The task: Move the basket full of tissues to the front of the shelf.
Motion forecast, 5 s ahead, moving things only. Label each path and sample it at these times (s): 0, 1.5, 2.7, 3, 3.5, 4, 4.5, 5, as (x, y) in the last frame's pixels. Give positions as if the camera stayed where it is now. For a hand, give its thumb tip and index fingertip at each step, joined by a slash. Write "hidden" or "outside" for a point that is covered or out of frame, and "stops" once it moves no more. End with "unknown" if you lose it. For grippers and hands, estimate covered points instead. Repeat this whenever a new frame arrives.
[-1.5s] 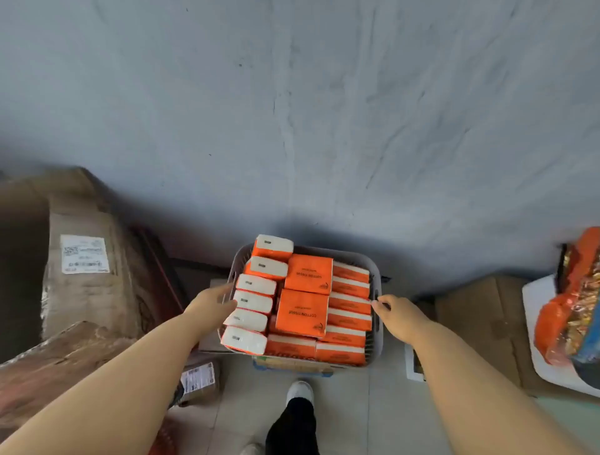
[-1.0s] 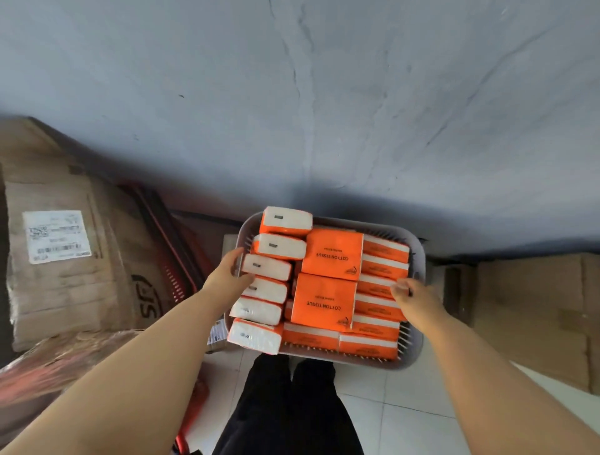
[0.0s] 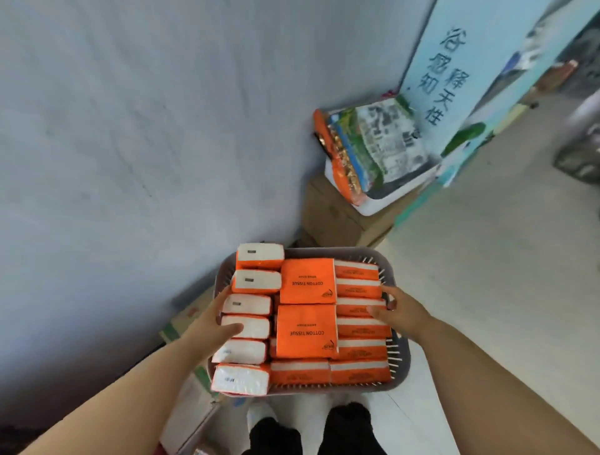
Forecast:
gray plastic basket of tissues: (309, 320) outside outside outside outside outside outside outside
orange tissue pack: (307, 331) outside outside outside outside outside outside outside
orange tissue pack: (307, 281) outside outside outside hidden hidden hidden outside
orange tissue pack: (260, 255) outside outside outside hidden hidden hidden outside
orange tissue pack: (257, 281) outside outside outside hidden outside outside outside
orange tissue pack: (247, 304) outside outside outside outside outside outside outside
orange tissue pack: (245, 327) outside outside outside outside outside outside outside
left hand: (246, 322)/(234, 286) outside outside outside outside outside outside outside
right hand: (362, 305)/(370, 288) outside outside outside unknown

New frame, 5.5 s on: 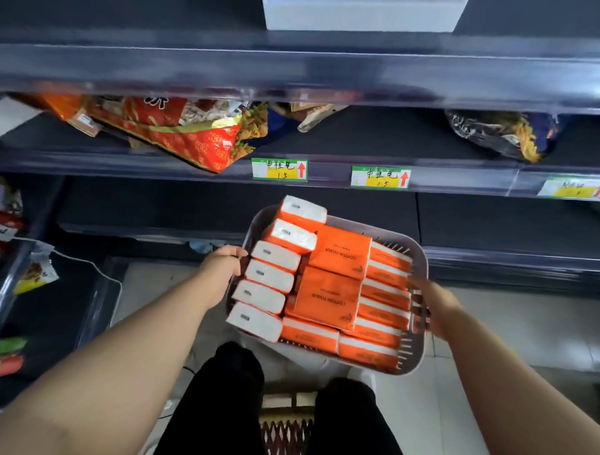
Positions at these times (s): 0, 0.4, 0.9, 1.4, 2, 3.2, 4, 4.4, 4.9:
gray plastic basket of tissues: (328, 290) (282, 299) (278, 306) (284, 310) (290, 310) (286, 303) (284, 311) (281, 305) (264, 304)
orange tissue pack: (328, 297) (274, 308) (273, 311) (281, 314) (286, 307) (284, 305) (281, 315) (280, 309) (261, 307)
orange tissue pack: (340, 251) (285, 263) (286, 277) (292, 283) (293, 284) (284, 280) (287, 289) (280, 283) (264, 282)
orange tissue pack: (302, 213) (249, 228) (262, 247) (268, 256) (266, 259) (253, 260) (258, 265) (248, 262) (234, 261)
orange tissue pack: (292, 237) (241, 251) (253, 264) (261, 269) (261, 272) (250, 275) (253, 278) (246, 277) (230, 275)
orange tissue pack: (276, 257) (217, 267) (236, 275) (248, 283) (247, 295) (241, 298) (239, 301) (235, 300) (221, 298)
orange tissue pack: (269, 277) (215, 287) (232, 290) (244, 294) (244, 302) (239, 306) (237, 309) (234, 309) (219, 306)
left hand: (232, 277)/(245, 258) (190, 290)/(200, 274) (211, 281)/(215, 276) (231, 272)/(232, 272) (230, 275)/(232, 272) (221, 287)/(224, 282) (223, 284)/(225, 281) (216, 290)/(218, 287) (202, 286)/(204, 282)
right hand: (403, 280)/(400, 288) (344, 284)/(345, 295) (326, 307)/(328, 316) (324, 308)/(325, 318) (331, 301)/(336, 300) (326, 285)/(330, 289) (325, 301)/(326, 307) (321, 287)/(326, 285) (307, 287)/(313, 290)

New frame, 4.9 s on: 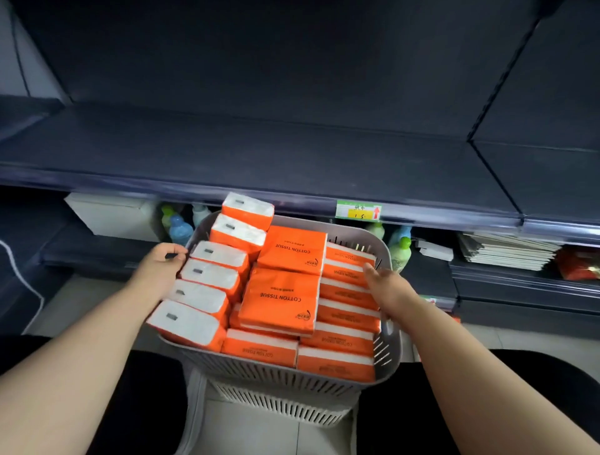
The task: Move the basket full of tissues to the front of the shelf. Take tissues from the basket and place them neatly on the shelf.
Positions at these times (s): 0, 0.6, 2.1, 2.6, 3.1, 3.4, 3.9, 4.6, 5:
gray plastic basket of tissues: (284, 300) (300, 288) (294, 290) (292, 284) stops
orange tissue pack: (280, 299) (299, 288) (296, 290) (288, 285) (292, 288) (286, 272) (296, 257) (293, 251) (299, 238)
orange tissue pack: (292, 250) (304, 238) (303, 239) (300, 233) (303, 234) (304, 229) (326, 247) (338, 262) (345, 269)
orange tissue pack: (247, 210) (260, 203) stops
orange tissue pack: (237, 234) (251, 227) (248, 228) (246, 223) stops
orange tissue pack: (219, 256) (234, 247) (234, 249) (225, 242) stops
orange tissue pack: (210, 276) (225, 267) (223, 269) (212, 260) stops
left hand: (183, 251)/(187, 249) (195, 245)/(201, 244) (204, 242)/(216, 239) (291, 281)/(299, 254) (256, 274)/(300, 258) (255, 253)/(269, 221) (314, 259)/(274, 214) (295, 260)/(282, 207) (289, 248)/(284, 206)
right hand: (366, 259)/(367, 277) (366, 250)/(373, 262) (365, 270)/(378, 271) (304, 319)/(299, 260) (320, 260)/(315, 234) (332, 242)/(321, 233) (333, 252)/(331, 236) (346, 283)/(340, 215) (354, 282)/(349, 232)

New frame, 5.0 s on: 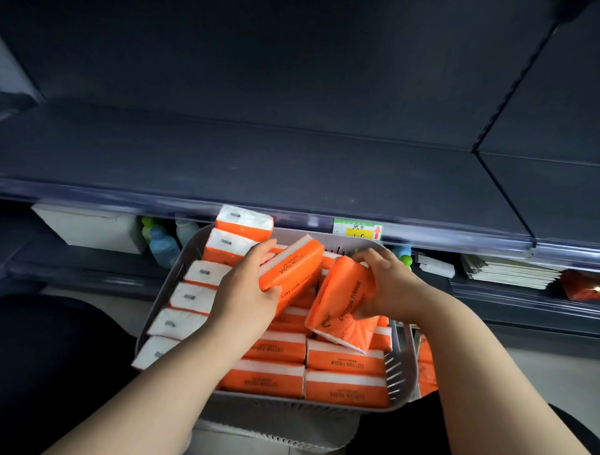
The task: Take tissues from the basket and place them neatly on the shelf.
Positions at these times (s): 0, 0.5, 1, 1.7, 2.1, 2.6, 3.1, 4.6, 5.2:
orange tissue pack: (292, 269) (281, 259) (285, 261) (156, 161) (166, 150) (169, 146) (173, 132) (172, 105) (172, 105)
orange tissue pack: (343, 304) (335, 279) (324, 286) (236, 115) (173, 108) (176, 103) (174, 89) stops
left hand: (280, 281)/(274, 231) (265, 270)/(272, 230) (277, 271)/(277, 236) (112, 157)/(120, 123) (133, 141)/(137, 120) (132, 131)/(133, 108) (137, 114)/(140, 92) (205, 207)/(221, 170) (214, 254)/(219, 239)
right hand: (352, 318)/(348, 258) (354, 295)/(347, 263) (328, 289)/(322, 259) (252, 114)/(249, 97) (185, 99)/(177, 99) (180, 95)/(178, 83) (188, 93)/(194, 71) (234, 190)/(235, 161) (231, 216)/(232, 193)

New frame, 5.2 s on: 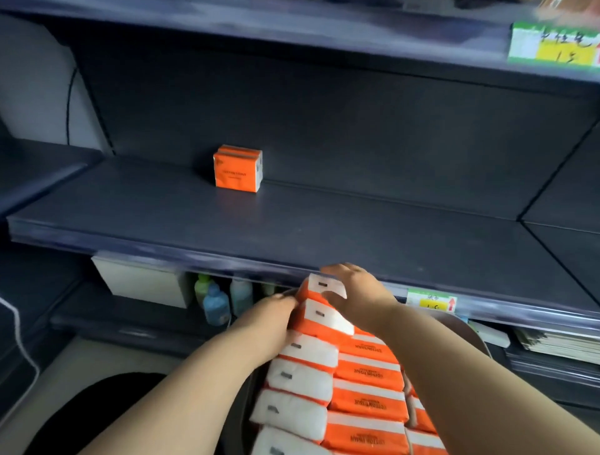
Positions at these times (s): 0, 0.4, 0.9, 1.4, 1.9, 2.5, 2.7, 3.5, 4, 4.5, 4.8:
orange tissue pack: (323, 289) (340, 287) (375, 304) (376, 238) (299, 197) (237, 172) (232, 170) stops
orange tissue pack: (322, 320) (340, 325) (349, 329) (345, 276) (267, 224) (241, 210) (239, 206) (237, 198) (244, 194) (236, 188) (227, 183)
left hand: (305, 327)/(304, 309) (336, 315)/(334, 290) (335, 318)/(340, 281) (325, 273)/(325, 246) (243, 211)/(237, 186) (214, 196)/(215, 175) (210, 192)/(212, 173) (202, 185)/(206, 162) (204, 178)/(209, 153) (227, 191)/(236, 169) (278, 259)/(289, 242)
right hand: (322, 287)/(318, 262) (359, 290)/(352, 257) (379, 308)/(377, 282) (393, 250)/(391, 230) (307, 191)/(308, 182) (240, 164)/(242, 154) (233, 164)/(240, 153) (234, 166)/(241, 161) (241, 163)/(244, 158) (261, 177)/(260, 165) (300, 246)/(295, 231)

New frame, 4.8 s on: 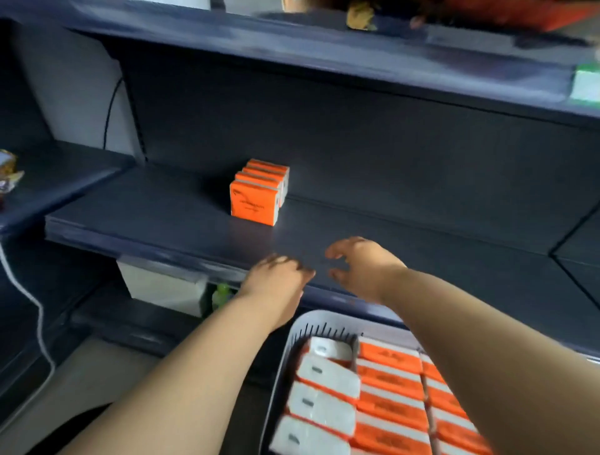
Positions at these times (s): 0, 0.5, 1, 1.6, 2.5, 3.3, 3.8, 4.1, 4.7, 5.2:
orange tissue pack: (328, 377) (322, 369) (360, 351) (401, 365) (389, 288) (249, 191) (246, 197) stops
orange tissue pack: (321, 410) (319, 406) (329, 392) (364, 399) (358, 314) (245, 226) (242, 225) (243, 223) (246, 223) (240, 220)
left hand: (305, 281)/(316, 264) (287, 398)/(291, 388) (306, 391)/(310, 356) (384, 401)/(397, 361) (342, 310)/(355, 274) (229, 225)/(235, 201) (227, 219)/(228, 193) (227, 216)/(226, 189) (225, 215)/(225, 177) (213, 209)/(218, 171)
right hand: (329, 270)/(323, 253) (340, 393)/(326, 352) (410, 391)/(395, 342) (411, 387)/(414, 347) (399, 304)/(400, 278) (258, 192)/(262, 176) (257, 201)/(262, 186) (251, 196)/(265, 186) (261, 191)/(261, 191) (286, 204)/(285, 202)

